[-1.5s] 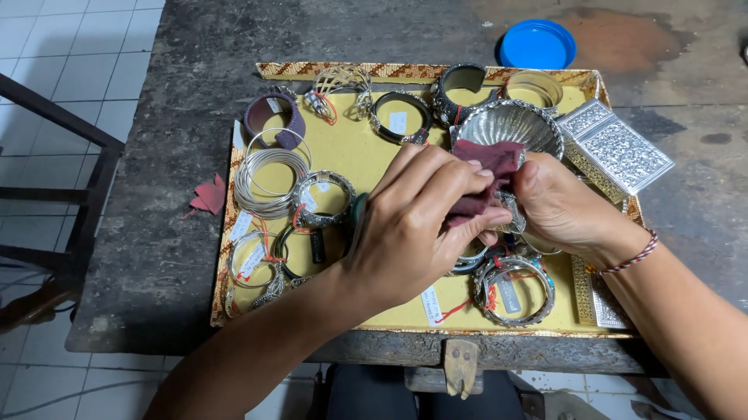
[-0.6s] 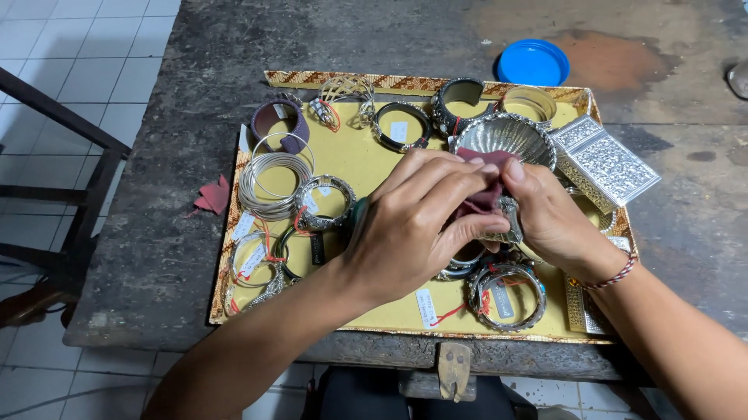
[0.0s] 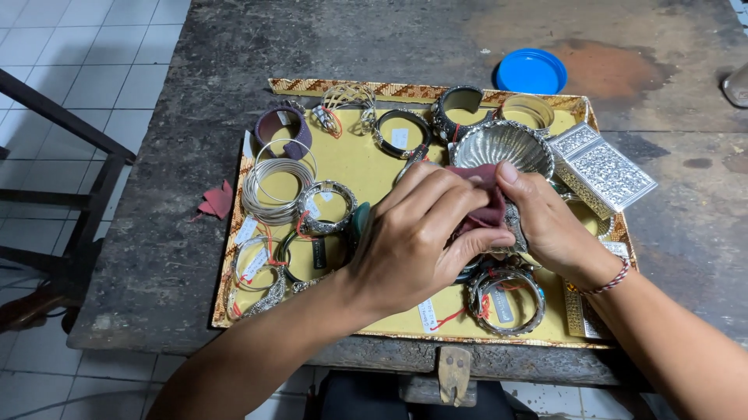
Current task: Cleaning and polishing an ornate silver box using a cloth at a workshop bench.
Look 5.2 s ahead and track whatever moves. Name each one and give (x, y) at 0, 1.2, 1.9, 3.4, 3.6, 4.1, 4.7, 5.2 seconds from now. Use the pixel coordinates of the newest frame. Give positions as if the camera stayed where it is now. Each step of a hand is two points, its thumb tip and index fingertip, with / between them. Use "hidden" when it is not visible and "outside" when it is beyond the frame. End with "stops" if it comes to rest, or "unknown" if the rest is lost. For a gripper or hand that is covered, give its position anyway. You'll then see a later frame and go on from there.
small woven-pattern silver box: (510, 226) (511, 231) (510, 232) (510, 230) (510, 236) (515, 228) (514, 220) (515, 161)
maroon polishing cloth: (484, 196) (488, 200) (489, 212) (493, 206) (490, 224) (494, 223) (497, 226) (492, 161)
left hand: (515, 240)/(488, 198) (516, 240)/(494, 200) (516, 236)/(479, 215) (518, 235)/(493, 196) (519, 236)/(477, 219) (517, 226)/(493, 209) (503, 208)/(491, 219) (491, 187)/(496, 148)
right hand: (500, 165)/(462, 204) (497, 163)/(472, 204) (494, 165)/(461, 211) (495, 159)/(450, 190) (492, 161)/(466, 213) (499, 154)/(474, 229) (506, 155)/(452, 194) (522, 138)/(479, 155)

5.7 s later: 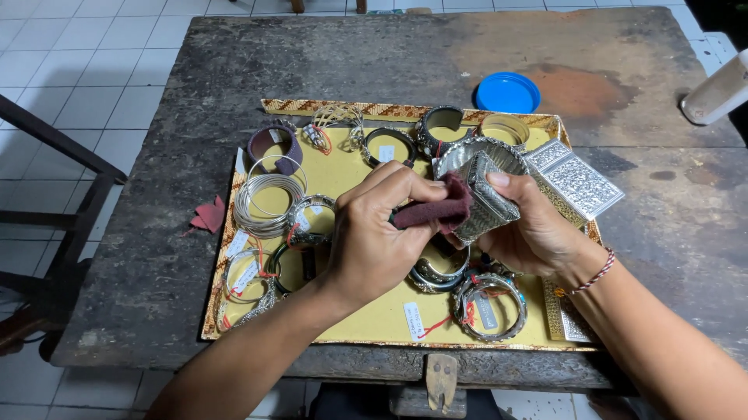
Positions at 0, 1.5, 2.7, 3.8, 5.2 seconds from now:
small woven-pattern silver box: (482, 198) (471, 221) (475, 218) (476, 204) (488, 205)
maroon polishing cloth: (442, 205) (426, 202) (436, 193) (447, 187) (465, 184)
left hand: (448, 204)/(440, 202) (449, 209)/(432, 212) (443, 211)/(458, 210) (441, 207)/(443, 170) (469, 226)/(454, 160)
right hand: (487, 179)/(461, 186) (481, 188)/(453, 208) (481, 183)/(448, 212) (487, 188)/(467, 181) (490, 177)/(463, 170)

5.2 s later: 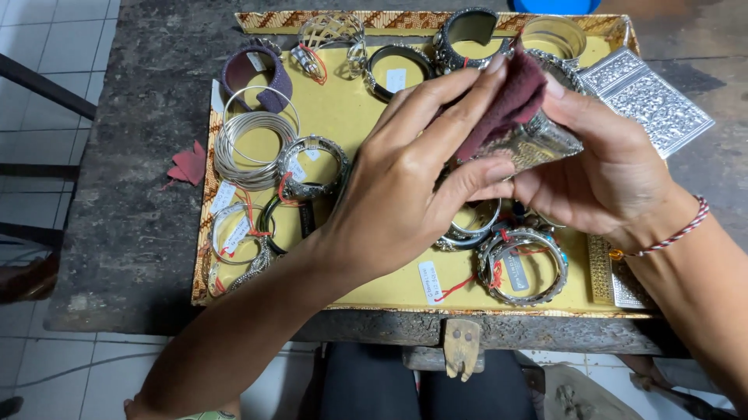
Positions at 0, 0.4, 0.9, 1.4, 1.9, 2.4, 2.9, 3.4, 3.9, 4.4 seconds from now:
small woven-pattern silver box: (533, 134) (535, 135) (538, 140) (520, 131) (518, 138) (519, 110) (528, 148) (527, 146) (513, 137) (511, 144)
maroon polishing cloth: (510, 103) (471, 148) (475, 130) (469, 121) (471, 123) (485, 92) (506, 119) (484, 154) (461, 143) (495, 118)
left hand: (510, 162)/(497, 65) (492, 145)/(479, 124) (503, 151)/(481, 132) (499, 167)/(485, 121) (500, 165)/(498, 95) (492, 135)/(491, 55) (508, 167)/(522, 72) (492, 161)/(506, 121) (497, 148)/(485, 125) (523, 198)/(515, 55)
right hand: (541, 94)/(501, 87) (540, 95)/(476, 99) (546, 80)/(470, 76) (531, 109)/(497, 109) (533, 127)/(471, 138) (527, 108)/(465, 110) (533, 125)/(480, 132) (533, 126)/(497, 147) (523, 125)/(482, 135) (517, 118)/(457, 92)

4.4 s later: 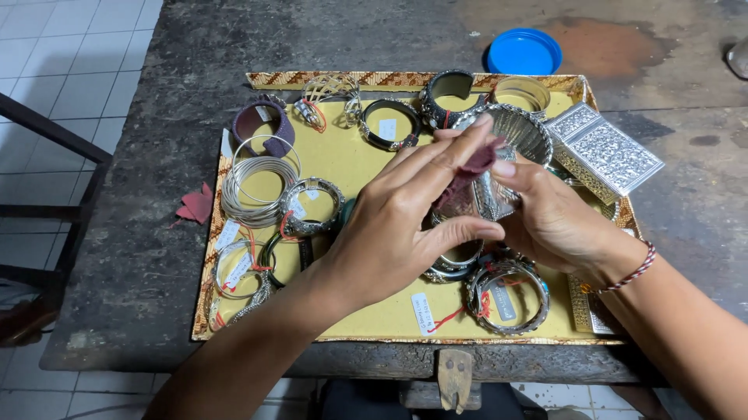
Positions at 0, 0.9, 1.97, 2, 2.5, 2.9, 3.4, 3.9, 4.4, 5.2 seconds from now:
small woven-pattern silver box: (489, 189) (477, 173) (500, 201) (501, 205) (499, 199) (500, 217) (506, 212) (500, 188) (484, 183) (494, 193)
maroon polishing cloth: (470, 169) (457, 145) (448, 194) (448, 195) (461, 184) (460, 195) (470, 193) (472, 172) (478, 154) (456, 186)
left hand: (499, 236)/(482, 120) (472, 190)/(462, 131) (490, 214)/(466, 180) (490, 215)/(467, 176) (492, 211)/(476, 178) (492, 225)/(479, 182) (499, 225)/(487, 175) (502, 227)/(483, 135) (497, 229)/(488, 128) (501, 227)/(473, 166)
right hand: (490, 167)/(440, 144) (481, 165)/(449, 182) (512, 181)/(474, 185) (513, 182)/(473, 185) (508, 183)/(468, 184) (502, 194)/(481, 215) (509, 186)/(460, 205) (506, 169)/(467, 168) (498, 177)/(463, 166) (496, 175)/(464, 189)

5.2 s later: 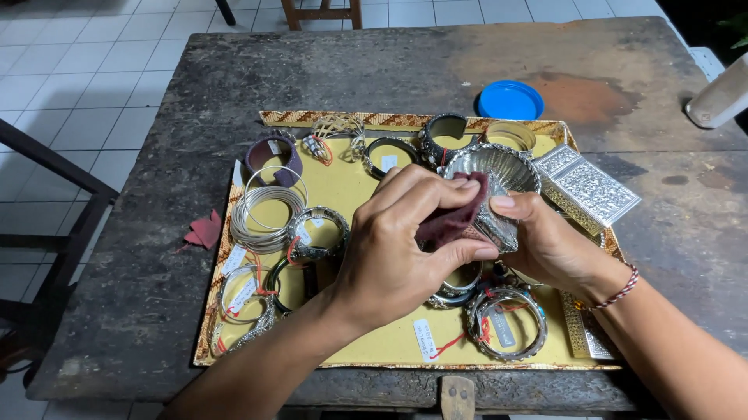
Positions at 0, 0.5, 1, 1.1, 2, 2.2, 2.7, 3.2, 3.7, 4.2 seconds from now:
small woven-pattern silver box: (489, 222) (479, 222) (500, 207) (492, 206) (487, 218) (487, 213) (485, 188) (495, 192) (471, 190) (491, 204)
maroon polishing cloth: (456, 212) (447, 207) (477, 192) (483, 182) (470, 191) (468, 191) (475, 171) (458, 185) (416, 193) (473, 202)
left hand: (498, 249)/(471, 194) (485, 245)/(475, 183) (498, 251)/(487, 153) (488, 230)/(482, 161) (482, 231)/(467, 207) (481, 224)/(487, 170) (501, 242)/(476, 156) (480, 221)/(461, 203) (434, 202)/(437, 176) (486, 256)/(486, 184)
right hand: (491, 205)/(461, 219) (483, 201)/(471, 240) (503, 197)/(470, 198) (504, 190)/(449, 208) (504, 202)/(462, 227) (500, 196)/(454, 223) (501, 165)/(462, 181) (499, 185)/(470, 153) (460, 224)/(450, 162) (463, 225)/(458, 213)

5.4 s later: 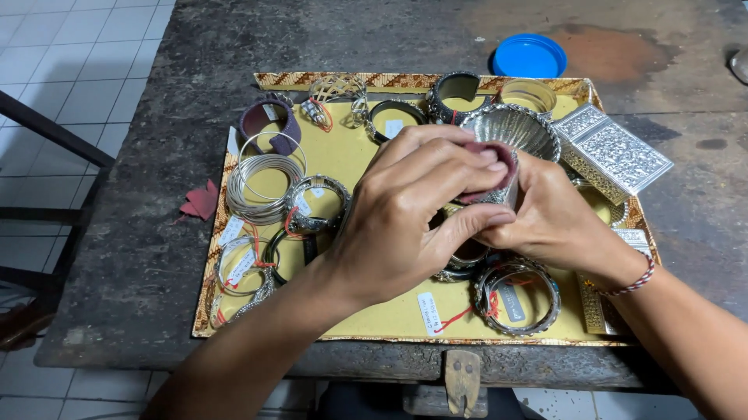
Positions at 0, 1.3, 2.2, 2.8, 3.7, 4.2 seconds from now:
small woven-pattern silver box: (496, 184) (507, 184) (503, 183) (493, 176) (530, 166) (510, 198)
maroon polishing cloth: (491, 169) (497, 172) (491, 178) (469, 199) (522, 174) (490, 172)
left hand: (512, 214)/(498, 173) (501, 202)/(515, 142) (500, 207)/(507, 151) (506, 203)/(472, 185) (499, 194)/(518, 129) (506, 214)/(506, 134)
right hand: (484, 226)/(474, 193) (484, 207)/(472, 158) (478, 214)/(470, 169) (476, 210)/(465, 172) (545, 115)/(487, 156) (518, 143)/(467, 181)

